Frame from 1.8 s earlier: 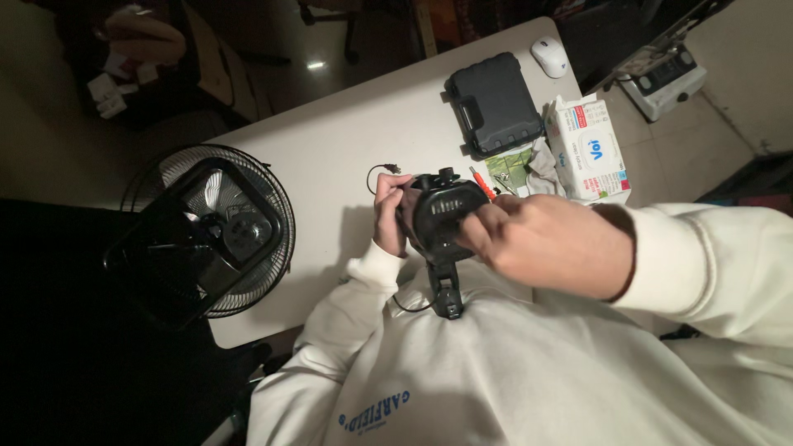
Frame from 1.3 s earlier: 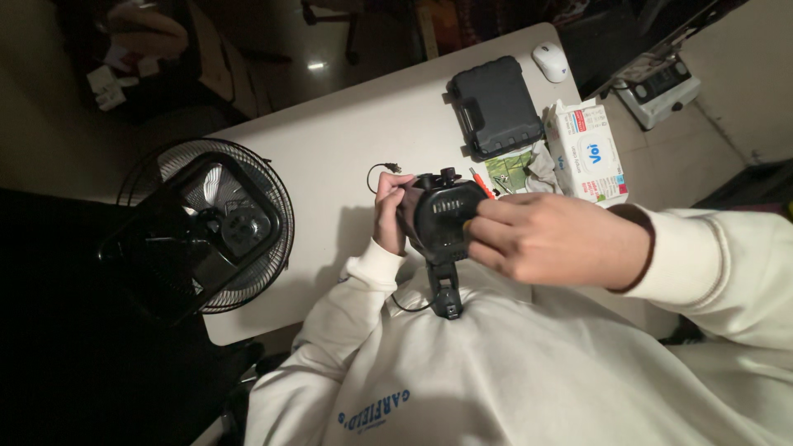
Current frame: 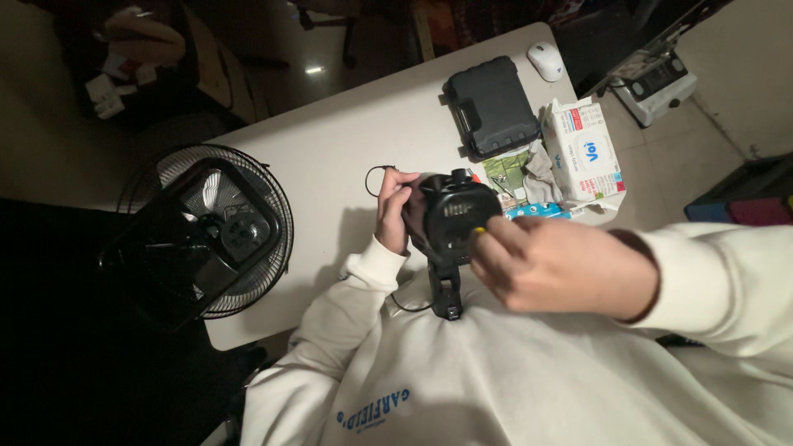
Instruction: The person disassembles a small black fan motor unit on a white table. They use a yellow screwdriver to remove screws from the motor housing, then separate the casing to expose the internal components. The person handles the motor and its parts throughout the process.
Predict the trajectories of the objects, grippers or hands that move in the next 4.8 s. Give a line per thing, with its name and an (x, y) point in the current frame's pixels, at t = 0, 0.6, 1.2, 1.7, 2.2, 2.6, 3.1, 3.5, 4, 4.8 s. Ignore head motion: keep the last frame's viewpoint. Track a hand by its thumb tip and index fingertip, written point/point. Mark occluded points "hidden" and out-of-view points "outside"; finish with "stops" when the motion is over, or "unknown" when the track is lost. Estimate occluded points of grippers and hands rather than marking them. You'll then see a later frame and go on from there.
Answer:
black fan motor unit: (451, 221) (446, 222) (430, 221) (436, 228) (437, 224) (437, 219) (440, 216) stops
yellow screwdriver: (480, 232) (480, 229) (507, 186) (486, 193) (488, 199) (488, 199) (488, 199) hidden hidden hidden
thin metal screwdriver shaft: hidden hidden hidden (505, 176) (512, 185) (523, 173) (482, 230) (476, 233) (478, 230) (471, 233)
left hand: (407, 190)/(416, 181) (398, 194)/(408, 184) (391, 190)/(403, 186) (399, 189)/(407, 187) (396, 185)/(405, 182) (392, 185)/(401, 177) (390, 190)/(398, 178) (394, 191)/(402, 180) stops
right hand: (508, 256)/(504, 246) (528, 250)/(513, 238) (509, 194)/(507, 187) (497, 193)/(498, 189) (517, 194)/(523, 190) (529, 185)/(528, 177) (504, 242)/(502, 226) (512, 254)/(496, 235) (510, 262)/(504, 249) (506, 240)/(477, 229)

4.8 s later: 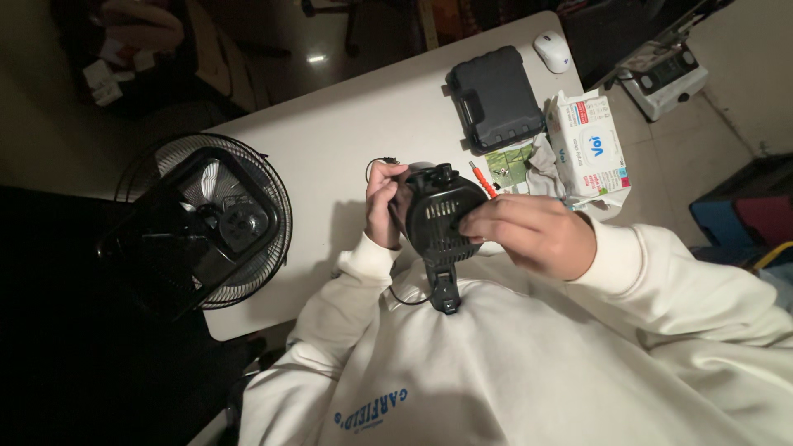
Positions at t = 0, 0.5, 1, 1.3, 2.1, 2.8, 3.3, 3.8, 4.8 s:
thin metal screwdriver shaft: (463, 228) (470, 240) (465, 243) (466, 247) hidden hidden (479, 198) (487, 198) hidden
left hand: (393, 185)/(401, 174) (396, 186)/(404, 175) (401, 185)/(411, 172) (406, 184)/(415, 173) (392, 185)/(405, 168) (396, 182)/(410, 173) (380, 195)/(389, 183) (382, 198)/(390, 180) (393, 189)/(402, 178)
right hand: (498, 235)/(469, 224) (464, 243)/(470, 229) (491, 245)/(463, 237) (496, 239)/(464, 243) (481, 211)/(504, 203) (497, 217)/(492, 209) (488, 201)/(487, 218) (497, 205)/(504, 222) (510, 213)/(524, 206)

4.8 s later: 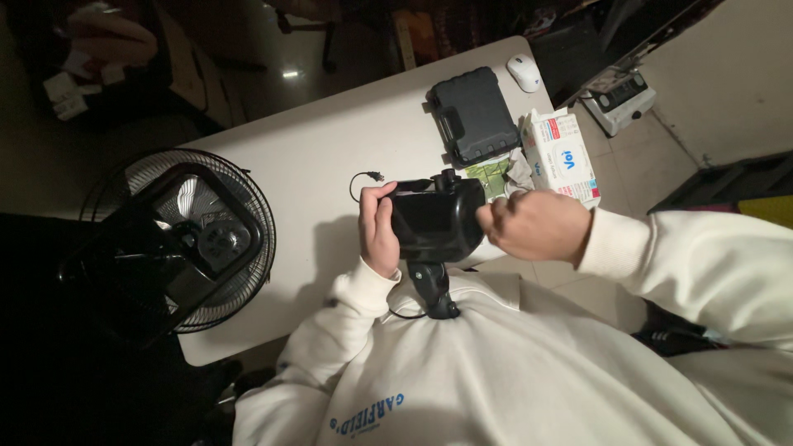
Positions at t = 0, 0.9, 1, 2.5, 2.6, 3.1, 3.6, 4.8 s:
right hand: (499, 222)/(512, 216) (501, 228)/(511, 218) (502, 229)/(512, 218) (480, 237)/(478, 219) (478, 236)/(480, 218) (498, 234)/(500, 226) (502, 233)/(496, 219) (486, 235)/(508, 225)

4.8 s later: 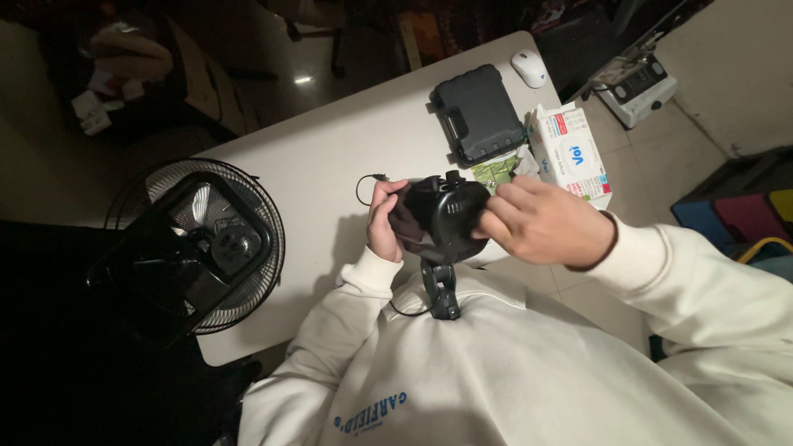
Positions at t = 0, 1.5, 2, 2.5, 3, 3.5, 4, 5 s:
black fan motor unit: (440, 219) (430, 223) (431, 215) (430, 208) (423, 200) (408, 222) (383, 222) (423, 165)
left hand: (393, 198)/(402, 188) (384, 195)/(396, 177) (381, 198)/(384, 180) (387, 209)/(376, 183) (373, 222)/(359, 206) (375, 248)/(390, 227) (374, 250)/(395, 234) (428, 179)/(399, 158)
right hand: (484, 231)/(505, 220) (446, 269)/(481, 219) (446, 265)/(472, 197) (470, 217)/(466, 189) (473, 192)/(429, 186) (456, 206)/(417, 204) (426, 287)/(437, 261) (435, 222)/(446, 208)

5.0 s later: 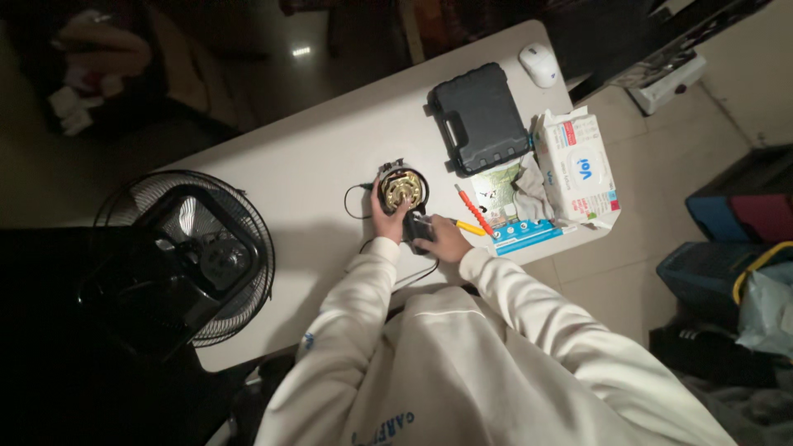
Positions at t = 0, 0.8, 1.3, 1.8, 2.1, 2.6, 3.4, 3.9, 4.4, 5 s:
black fan motor unit: (403, 192) (388, 190) (366, 193) (387, 196) stops
thin metal screwdriver shaft: hidden (499, 200) (476, 219) (443, 245) (443, 245) (443, 245) (443, 245) hidden hidden hidden
round black vented motor cover: (223, 261) (223, 261) (223, 261) (223, 261) (226, 257) (214, 252) (217, 252) (200, 240) (364, 242) (407, 220)
left hand: (410, 200)/(379, 177) (406, 216)/(366, 201) (352, 245)/(334, 231) (225, 277)/(207, 273) (231, 269)/(191, 264) (225, 269)/(183, 267) (214, 261)/(178, 251) (202, 250)/(163, 248) (343, 248)/(336, 233) (380, 231)/(371, 216)
right hand: (418, 243)/(431, 227) (498, 207)/(509, 209) (370, 239)/(381, 239) (313, 235)/(316, 246) (310, 226)/(313, 237) (313, 229)/(311, 235) (315, 239)/(318, 245) (308, 244)/(301, 234) (355, 259)/(358, 220) (425, 225)/(423, 213)

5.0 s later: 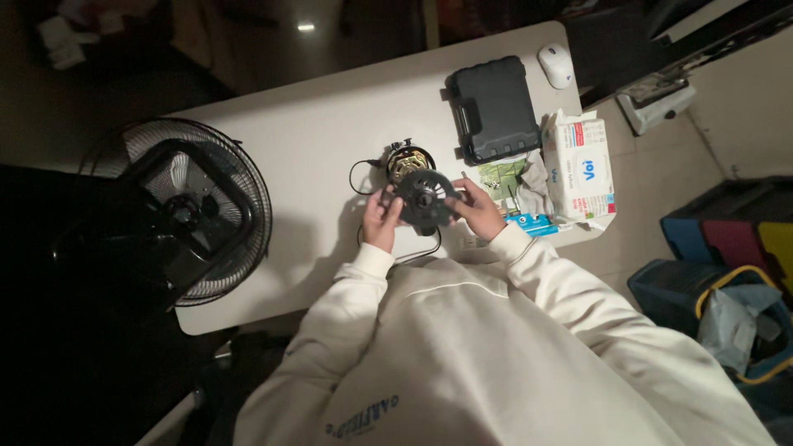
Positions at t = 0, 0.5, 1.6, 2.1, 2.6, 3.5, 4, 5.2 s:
round black vented motor cover: (425, 198) (420, 176) (413, 175) stops
left hand: (399, 203)/(390, 188) (410, 202)/(408, 196) (410, 198)/(397, 190) (416, 198)/(399, 190) (412, 197)/(394, 188) (405, 183)/(388, 165) (392, 166)/(391, 159) (402, 191)/(389, 181)
right hand: (447, 202)/(446, 190) (436, 202)/(432, 197) (434, 194)/(439, 175) (436, 195)/(444, 176) (432, 193)/(441, 177) (432, 187)/(438, 168) stops

